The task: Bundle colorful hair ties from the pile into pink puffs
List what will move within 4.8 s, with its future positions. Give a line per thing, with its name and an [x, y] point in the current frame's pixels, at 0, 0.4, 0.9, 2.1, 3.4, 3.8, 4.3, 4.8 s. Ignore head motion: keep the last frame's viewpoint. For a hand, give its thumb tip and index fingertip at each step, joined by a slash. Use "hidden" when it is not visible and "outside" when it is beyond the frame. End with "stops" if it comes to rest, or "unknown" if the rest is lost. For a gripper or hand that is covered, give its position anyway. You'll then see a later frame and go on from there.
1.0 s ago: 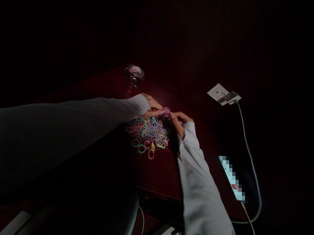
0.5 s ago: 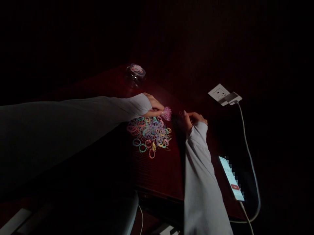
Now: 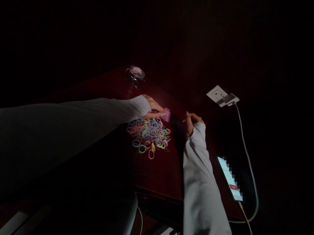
right hand: [184, 112]/[179, 118] [165, 118]/[161, 117] [163, 119]/[161, 115] [191, 116]/[189, 122] [162, 119]/[162, 124] stops

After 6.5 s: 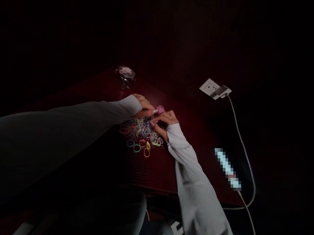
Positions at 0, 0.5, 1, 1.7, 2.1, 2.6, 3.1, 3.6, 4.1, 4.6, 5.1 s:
small purple hair tie: hidden [157, 120] [156, 120] [157, 118] [181, 117] hidden hidden hidden hidden hidden hidden
small purple hair tie: hidden hidden hidden hidden hidden hidden [155, 121] [155, 119] [158, 118] [177, 118] hidden
left hand: [155, 111]/[147, 118] [155, 116]/[149, 119] [154, 121]/[149, 122] [153, 119]/[146, 123] [153, 120]/[147, 123] [153, 119]/[147, 122] [154, 121]/[149, 126] [154, 119]/[148, 122] [154, 118]/[146, 120] [153, 114]/[150, 118] [149, 115]/[150, 117]
right hand: [150, 122]/[148, 122] [152, 120]/[152, 121] [155, 117]/[154, 119] [158, 116]/[156, 119] [178, 115]/[178, 120] [157, 122]/[159, 125] [149, 123]/[150, 121] [149, 120]/[152, 121] [157, 117]/[157, 120] [177, 117]/[176, 116] [181, 117]/[178, 115]

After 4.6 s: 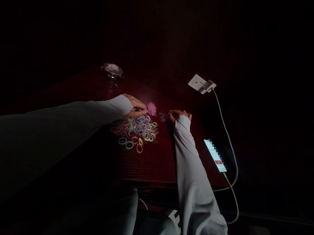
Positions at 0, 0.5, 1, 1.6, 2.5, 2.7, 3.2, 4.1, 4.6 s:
pile of colorful hair ties: [135, 130] [135, 130] [135, 130] [136, 130] [133, 129] [133, 129] [128, 131] [129, 127] [131, 126]
left hand: [144, 111]/[142, 115] [140, 113]/[141, 114] [139, 113]/[142, 116] [145, 109]/[142, 113] [146, 105]/[132, 111] [146, 105]/[134, 112] [144, 104]/[132, 111] stops
right hand: [169, 112]/[168, 112] [172, 113]/[170, 111] [146, 125]/[146, 119] [147, 116]/[146, 115] [138, 123]/[136, 120] [144, 117]/[142, 115] [124, 153]/[117, 128] [137, 135]/[136, 131] [138, 137]/[139, 135]

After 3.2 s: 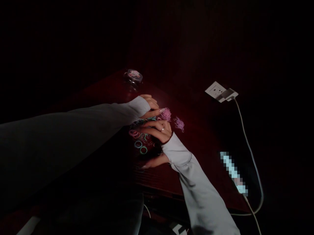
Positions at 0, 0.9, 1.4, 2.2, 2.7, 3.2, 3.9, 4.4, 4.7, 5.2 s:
right hand: [138, 157]/[134, 131] [152, 140]/[150, 136] [152, 142]/[153, 140] [139, 146]/[136, 139] [158, 129]/[158, 130] [148, 135]/[149, 134] [143, 145]/[142, 138] [144, 146]/[143, 137] [145, 145]/[143, 137] [146, 137]/[144, 135]

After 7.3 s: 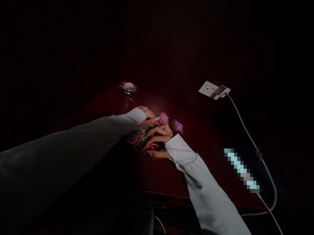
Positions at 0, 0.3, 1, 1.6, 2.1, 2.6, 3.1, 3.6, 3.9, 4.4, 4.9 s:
left hand: [159, 118]/[145, 126] [159, 118]/[146, 125] [158, 118]/[146, 126] [159, 118]/[145, 126] [158, 118]/[145, 125] [156, 116]/[143, 121] [146, 107]/[137, 114] [145, 113]/[145, 115] [148, 120]/[149, 121] [142, 117]/[135, 118] [143, 120]/[138, 118]
right hand: [148, 151]/[146, 148] [152, 147]/[146, 144] [149, 147]/[148, 146] [176, 118]/[177, 119] [187, 119]/[187, 117] [171, 123]/[170, 119] [174, 123]/[173, 123] [172, 123]/[172, 121] [171, 120]/[170, 126] [161, 118]/[164, 127] [168, 117]/[168, 125]

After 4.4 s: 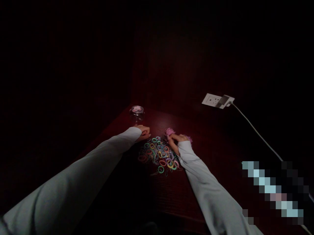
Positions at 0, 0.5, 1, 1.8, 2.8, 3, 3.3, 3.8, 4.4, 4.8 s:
small pink hair tie: hidden hidden hidden [162, 133] [164, 133] [165, 132] [165, 131] [165, 131] [162, 134] [168, 132]
left hand: [149, 134]/[143, 136] [150, 138]/[146, 135] [150, 137]/[147, 138] [157, 134]/[156, 135] [162, 135]/[162, 135] [163, 134]/[162, 133] [163, 133]/[162, 132] [165, 130]/[164, 122] [163, 136]/[168, 126] [166, 132]/[169, 129]
right hand: [166, 134]/[170, 143] [172, 133]/[174, 140] [170, 136]/[176, 144] [160, 135]/[162, 139] [159, 134]/[162, 142] [161, 133]/[161, 141] [161, 134]/[164, 142] [165, 133]/[164, 133] [162, 135]/[164, 140] [166, 131]/[167, 138]

